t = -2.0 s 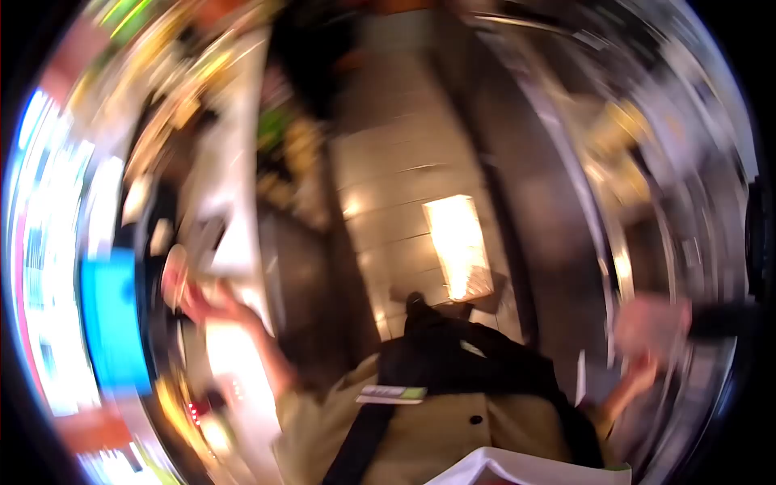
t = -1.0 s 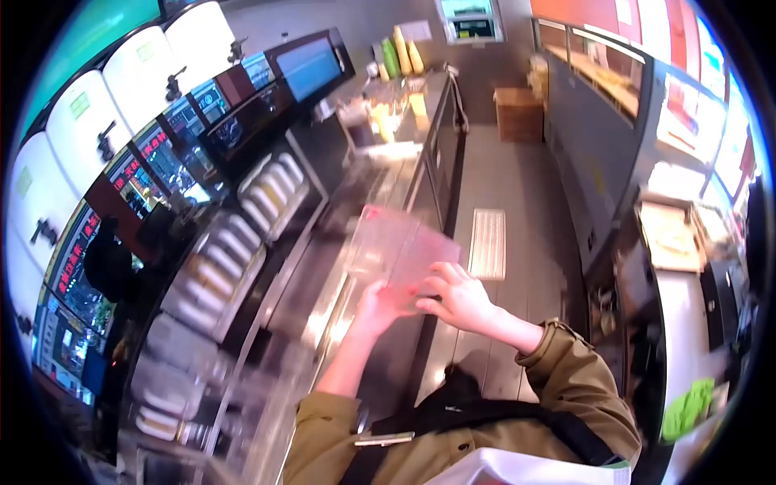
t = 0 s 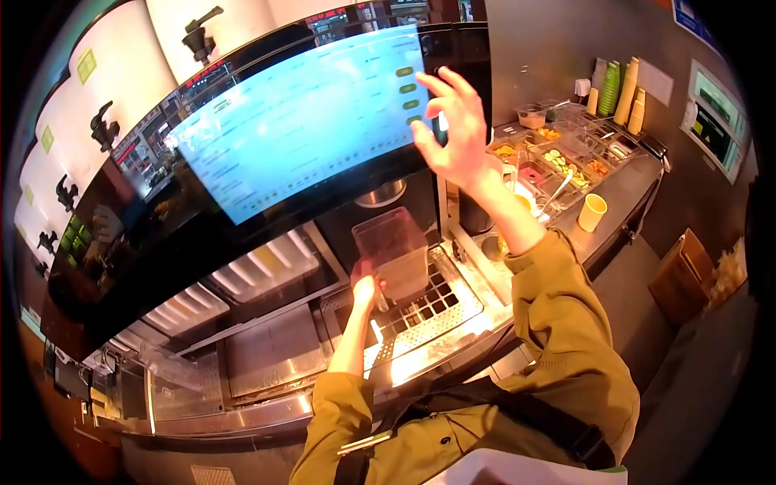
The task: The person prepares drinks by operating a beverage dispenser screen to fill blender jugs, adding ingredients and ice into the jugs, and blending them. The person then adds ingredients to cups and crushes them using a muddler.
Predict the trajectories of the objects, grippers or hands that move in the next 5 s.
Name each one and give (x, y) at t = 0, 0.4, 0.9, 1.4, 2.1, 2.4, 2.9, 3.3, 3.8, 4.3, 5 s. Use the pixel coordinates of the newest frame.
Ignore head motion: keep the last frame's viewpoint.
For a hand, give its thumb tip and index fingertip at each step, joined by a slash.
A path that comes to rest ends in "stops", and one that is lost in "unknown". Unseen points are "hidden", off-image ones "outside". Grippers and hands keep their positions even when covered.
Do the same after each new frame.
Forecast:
right hand: (420, 123)/(435, 116) (434, 137)/(443, 128) (363, 189)/(361, 183) (361, 157)/(356, 149) (361, 200)/(354, 192) (380, 261)/(372, 256) (390, 317)/(404, 185) (607, 358)/(700, 125) (479, 215)/(458, 84) (396, 184)/(386, 174) (415, 151)/(408, 136)

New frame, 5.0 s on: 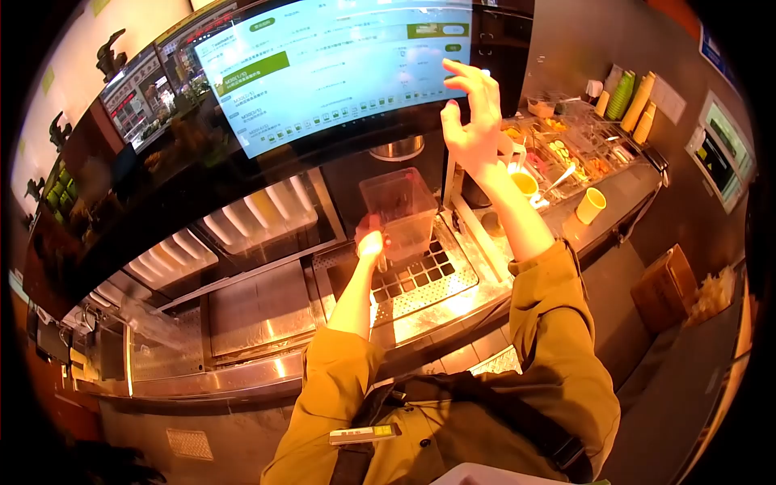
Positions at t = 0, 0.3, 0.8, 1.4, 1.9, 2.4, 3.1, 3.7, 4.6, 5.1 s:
right hand: (455, 103)/(453, 86) (435, 101)/(428, 83) (400, 63)/(399, 44) (401, 142)/(395, 130) (455, 79)/(465, 57) (452, 74)/(459, 57) (402, 118)/(401, 107) (412, 96)/(412, 86) (449, 115)/(448, 105) (458, 111)/(459, 103)

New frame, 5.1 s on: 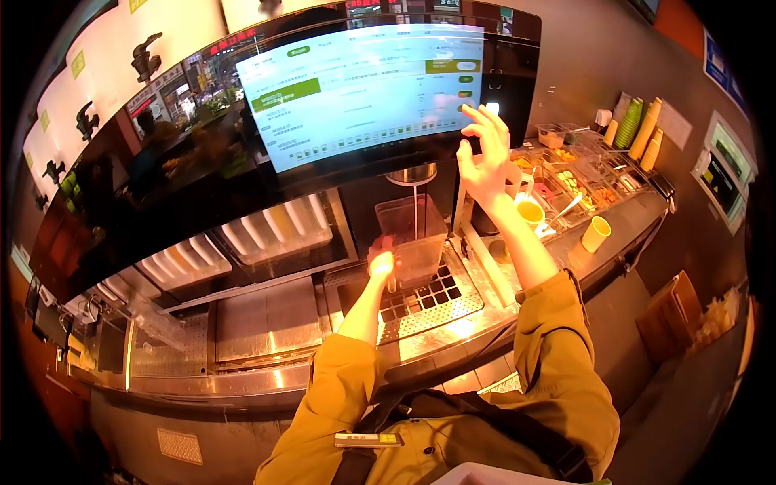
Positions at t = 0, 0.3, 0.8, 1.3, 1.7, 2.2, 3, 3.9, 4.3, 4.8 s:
left hand: (388, 237)/(388, 237) (387, 237)/(388, 238) (391, 241)/(390, 242) (388, 236)/(391, 241) (389, 236)/(389, 237) (388, 237)/(390, 238) (387, 236)/(391, 240) (388, 238)/(390, 243) (388, 234)/(390, 239) (239, 387)/(246, 385)
right hand: (468, 142)/(469, 134) (468, 141)/(470, 134) (471, 136)/(472, 128) (442, 131)/(442, 122) (451, 136)/(454, 128) (470, 134)/(474, 126) (457, 136)/(460, 125) (467, 122)/(470, 113) (472, 122)/(474, 110) (293, 346)/(291, 343)

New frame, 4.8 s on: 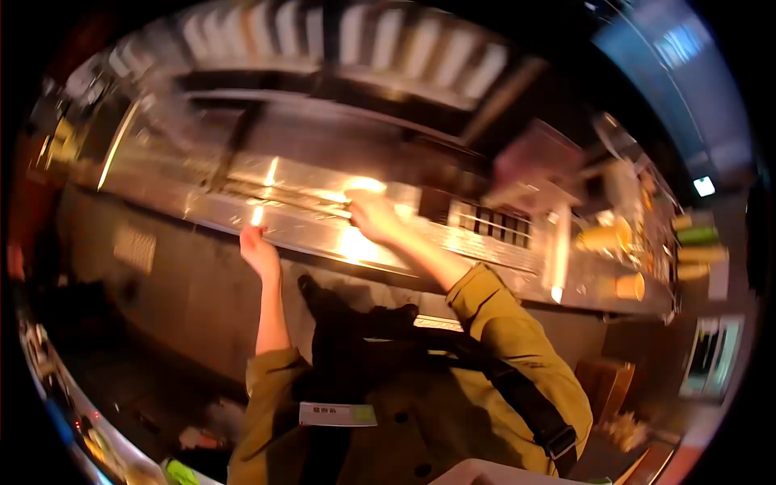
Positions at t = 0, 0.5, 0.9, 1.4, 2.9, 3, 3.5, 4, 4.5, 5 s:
clear square blender jug: (536, 170) (536, 170) (536, 170) (536, 170) (536, 170) (536, 170) (536, 170) (536, 170) (526, 166) (619, 243)
tall yellow paper cup: (603, 238) (603, 238) (603, 238) (603, 238) (606, 233) (610, 232) (630, 293) stops
steel ice bin lid: (309, 170) (302, 147) hidden hidden hidden hidden hidden hidden hidden hidden
long-handled steel ladle: hidden hidden hidden hidden (612, 199) (612, 199) (612, 199) (612, 210) (624, 220) (623, 220)
left hand: (251, 226)/(261, 227) (249, 377)/(252, 373) (254, 335)/(258, 337) (237, 312)/(239, 311) (596, 254)/(594, 224) (606, 248)/(603, 224) (621, 300)/(625, 279) (517, 235)/(517, 234) (478, 184)/(476, 176) (581, 276)/(586, 280)
right hand: (356, 205)/(353, 199) (345, 175)/(326, 154) (268, 189)/(267, 184) (268, 191)/(274, 193) (608, 284)/(611, 277) (622, 286)/(625, 278) (636, 220)/(637, 213) (626, 211)/(625, 207) (638, 226)/(638, 222) (634, 225)/(635, 223)

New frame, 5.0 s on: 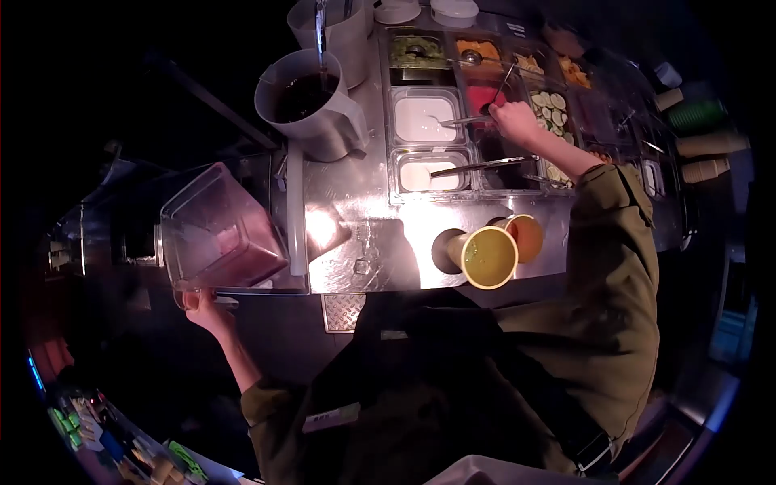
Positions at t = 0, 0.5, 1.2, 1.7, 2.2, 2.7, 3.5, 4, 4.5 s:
clear square blender jug: (223, 230) (302, 254) (374, 228) (382, 213) (367, 212) (365, 207) (371, 217) stops
long-handled steel ladle: (477, 166) (477, 166) (476, 171) (469, 164) (415, 208) (437, 198) (465, 177) (460, 176) (464, 168)
left hand: (207, 287)/(203, 293) (279, 328)/(262, 319) (325, 280)/(318, 291) (335, 255)/(327, 261) (322, 262)/(315, 268) (318, 259)/(304, 250) (320, 269)/(315, 278) (319, 270)/(315, 278) (321, 266)/(313, 271)
right hand: (498, 120)/(500, 115) (489, 127)/(491, 121) (503, 175)/(501, 170) (532, 162)/(521, 154) (489, 196)/(469, 182) (506, 196)/(494, 197) (506, 176)/(497, 171) (493, 178)/(484, 175) (526, 174)/(510, 165)

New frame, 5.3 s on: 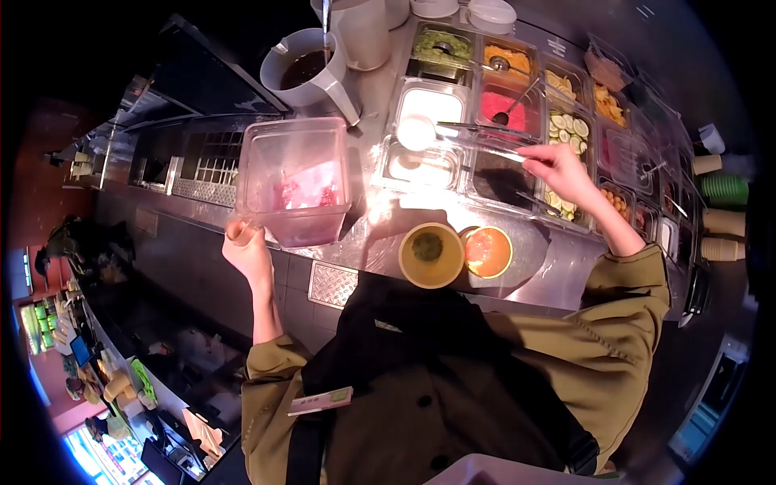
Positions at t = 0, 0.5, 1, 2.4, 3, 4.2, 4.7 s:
clear square blender jug: (293, 181) (194, 243) (117, 284) (109, 174) (94, 178) stops
long-handled steel ladle: (470, 144) (440, 171) hidden hidden hidden hidden hidden
ice scoop: hidden hidden hidden hidden (122, 138) (192, 177) (145, 163)
left hand: (258, 224)/(252, 224) (183, 290)/(179, 295) (118, 317)/(119, 317) (104, 190)/(103, 193) (86, 179)/(82, 180) (81, 222)/(84, 220) (88, 186)/(86, 182)
right hand: (528, 167)/(517, 151) (478, 174)/(473, 164) (150, 239)/(152, 233) (196, 149)/(201, 149) (125, 131)/(127, 136) (194, 176)/(199, 175) (149, 158)/(152, 162)

